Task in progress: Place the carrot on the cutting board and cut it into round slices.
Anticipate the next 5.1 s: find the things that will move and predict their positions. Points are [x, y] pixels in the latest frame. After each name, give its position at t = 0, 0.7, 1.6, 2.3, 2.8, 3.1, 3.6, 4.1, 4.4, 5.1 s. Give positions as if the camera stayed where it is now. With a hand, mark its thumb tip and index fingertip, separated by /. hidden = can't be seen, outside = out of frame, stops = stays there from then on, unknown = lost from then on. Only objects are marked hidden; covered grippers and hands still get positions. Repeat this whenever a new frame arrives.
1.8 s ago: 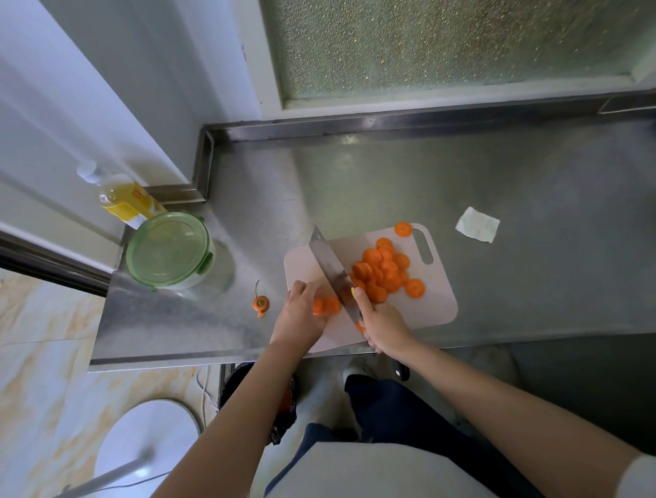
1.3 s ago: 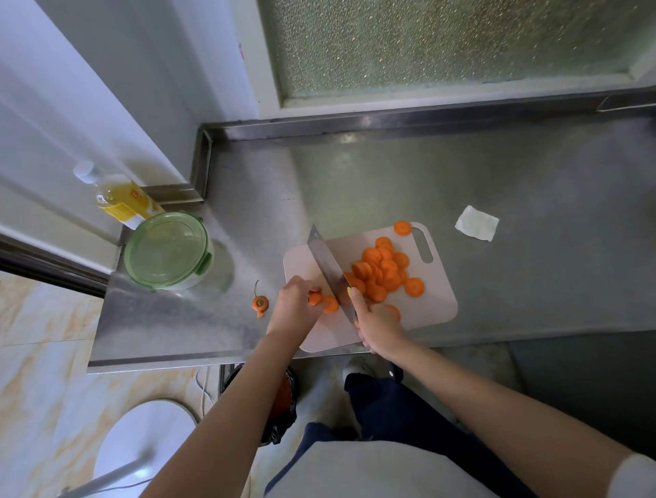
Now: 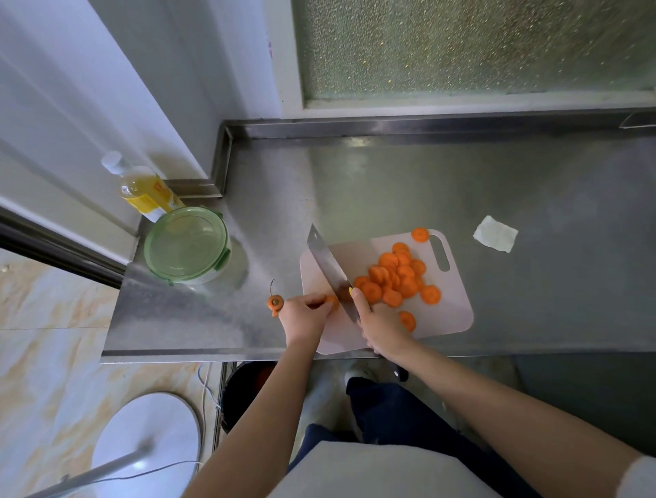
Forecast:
kitchen knife with black handle: [340, 282] [330, 288] [333, 285] [334, 289] [327, 289] [321, 282] [322, 281] [325, 280] [323, 280] [325, 289]
right hand: [352, 286]/[364, 328] [340, 299]/[345, 314] [344, 289]/[358, 328] [349, 293]/[361, 309] [339, 295]/[343, 312] [336, 297]/[347, 317] [356, 301]/[364, 271] [338, 288]/[356, 293] [346, 289]/[352, 294] [339, 295]/[351, 309]

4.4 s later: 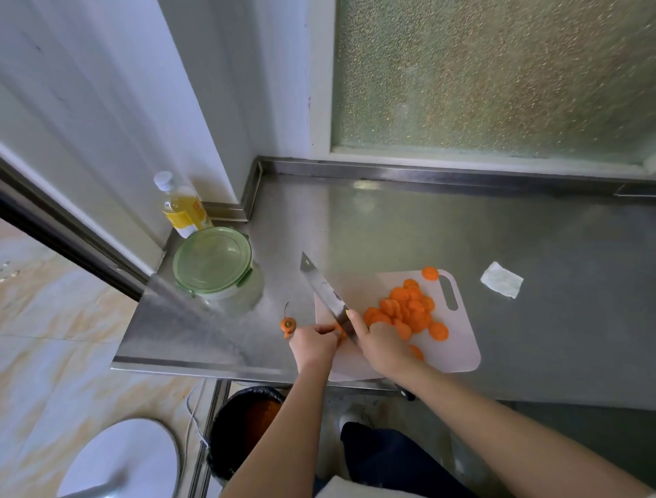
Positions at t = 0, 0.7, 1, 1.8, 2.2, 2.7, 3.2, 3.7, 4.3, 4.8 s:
kitchen knife with black handle: [337, 306] [339, 314] [333, 314] [334, 314] [340, 314] [341, 315] [335, 315] [329, 315] [341, 300] [359, 297]
left hand: [337, 330]/[334, 326] [337, 329]/[338, 329] [337, 329]/[340, 333] [339, 329]/[333, 325] [337, 330]/[335, 326] [335, 330]/[334, 327] [336, 330]/[335, 328] [335, 331]/[337, 333] [333, 329]/[332, 326] [332, 335]/[345, 310]
right hand: [359, 316]/[363, 322] [353, 321]/[362, 337] [346, 325]/[349, 343] [345, 320]/[354, 343] [353, 315]/[366, 355] [356, 318]/[372, 357] [368, 327]/[371, 301] [371, 332]/[371, 299] [354, 301]/[363, 339] [374, 304]/[380, 335]

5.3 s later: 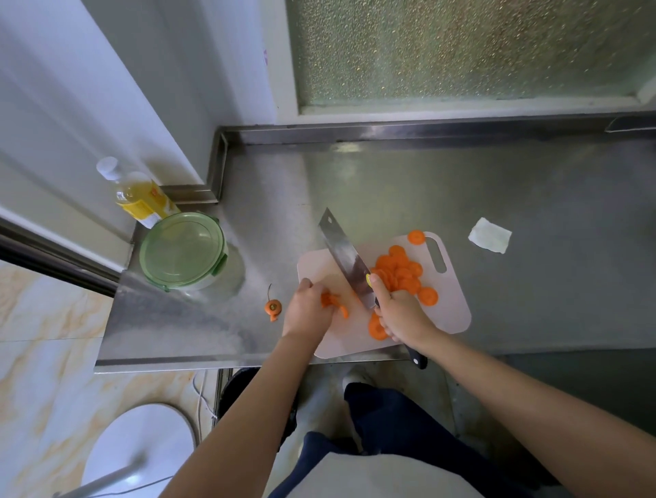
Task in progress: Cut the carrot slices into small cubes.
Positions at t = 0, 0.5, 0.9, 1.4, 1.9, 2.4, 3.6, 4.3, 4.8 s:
kitchen knife with black handle: [357, 273] [360, 276] [358, 280] [367, 274] [357, 293] [351, 320] [361, 289] stops
small bunch of carrot pieces: [333, 302] [338, 304] [339, 301] [349, 294] [331, 304] [329, 296] [336, 302] [341, 301] [331, 304]
left hand: [329, 301]/[327, 290] [346, 304]/[329, 284] [344, 309]/[336, 285] [338, 294]/[333, 287] [277, 278]/[281, 266] [349, 308]/[344, 284] [327, 298]/[333, 294] [346, 294]/[347, 288] [325, 317]/[321, 279]
right hand: [370, 274]/[387, 313] [373, 275]/[392, 315] [373, 281]/[391, 317] [379, 275]/[399, 313] [370, 309]/[384, 315] [357, 335]/[386, 329] [369, 287]/[382, 323] [369, 288]/[380, 324] [364, 296]/[373, 331]

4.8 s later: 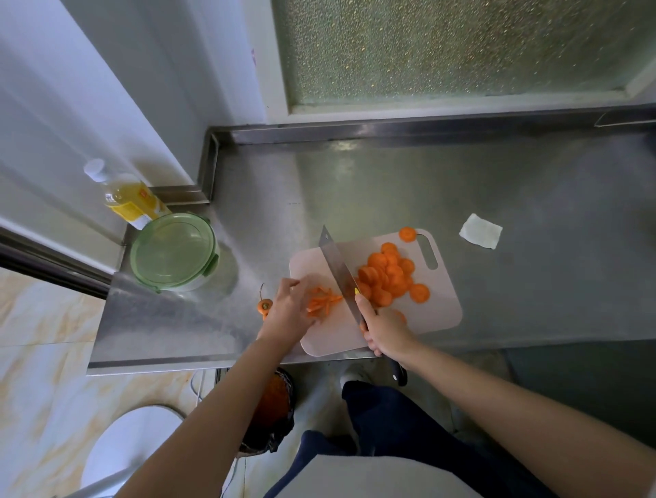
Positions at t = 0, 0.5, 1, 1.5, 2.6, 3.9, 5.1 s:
small bunch of carrot pieces: [323, 302] [325, 300] [334, 298] [330, 293] [333, 301] [337, 296] [335, 294]
left hand: [317, 315]/[313, 278] [323, 311]/[319, 287] [332, 292]/[330, 279] [325, 277]/[324, 267] [339, 309]/[331, 281] [345, 295]/[334, 285] [349, 300]/[334, 277]

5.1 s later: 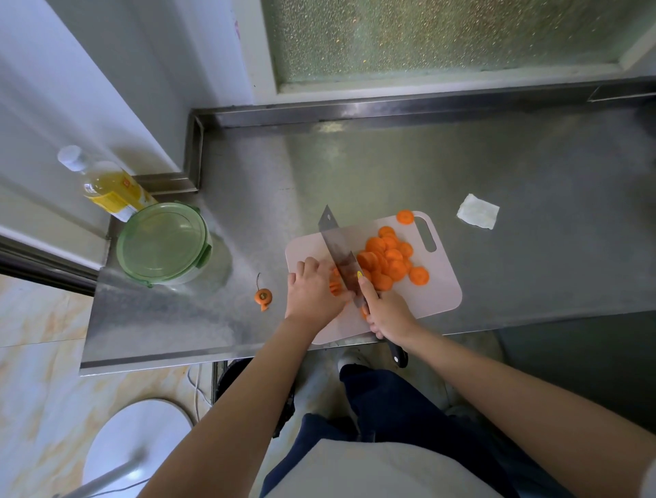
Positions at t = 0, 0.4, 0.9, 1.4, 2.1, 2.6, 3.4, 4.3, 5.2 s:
kitchen knife with black handle: [351, 269] [350, 270] [348, 271] [339, 272] [343, 276] [338, 277] [331, 274] [335, 278] [328, 279]
small bunch of carrot pieces: [334, 280] [335, 285] [335, 288] [329, 290] [330, 288] [329, 287] [330, 286] [327, 289] [328, 293]
left hand: [349, 286]/[332, 264] [342, 288]/[330, 265] [337, 289]/[334, 272] [325, 301]/[327, 278] [334, 292]/[325, 274] [327, 288]/[324, 278] [326, 289]/[326, 277] [317, 283]/[322, 281] [320, 284]/[323, 286]
right hand: [359, 274]/[368, 310] [359, 275]/[369, 313] [358, 277]/[367, 315] [348, 281]/[353, 321] [360, 286]/[372, 326] [354, 292]/[356, 312] [343, 285]/[355, 325] [356, 293]/[361, 319] [343, 292]/[355, 320]

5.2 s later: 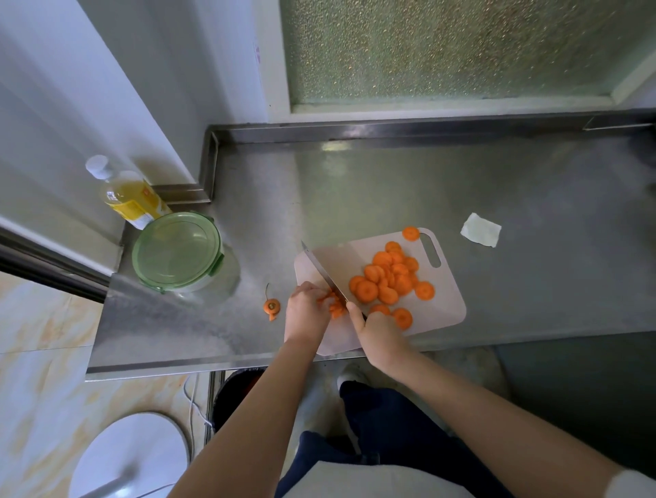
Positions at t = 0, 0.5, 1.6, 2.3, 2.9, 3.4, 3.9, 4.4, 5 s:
left hand: [327, 296]/[331, 298] [329, 296]/[326, 296] [326, 304]/[329, 304] [327, 305]/[333, 305] [323, 313]/[328, 312] [323, 313]/[326, 317] [324, 323]/[331, 320] [333, 316]/[330, 301] [330, 314]/[322, 305]
right hand: [352, 303]/[362, 332] [358, 285]/[370, 329] [368, 323]/[374, 284] [372, 301]/[373, 294] [363, 299]/[361, 336] [356, 312]/[356, 298] [341, 305]/[351, 318] [358, 294]/[365, 319] [355, 298]/[365, 340]

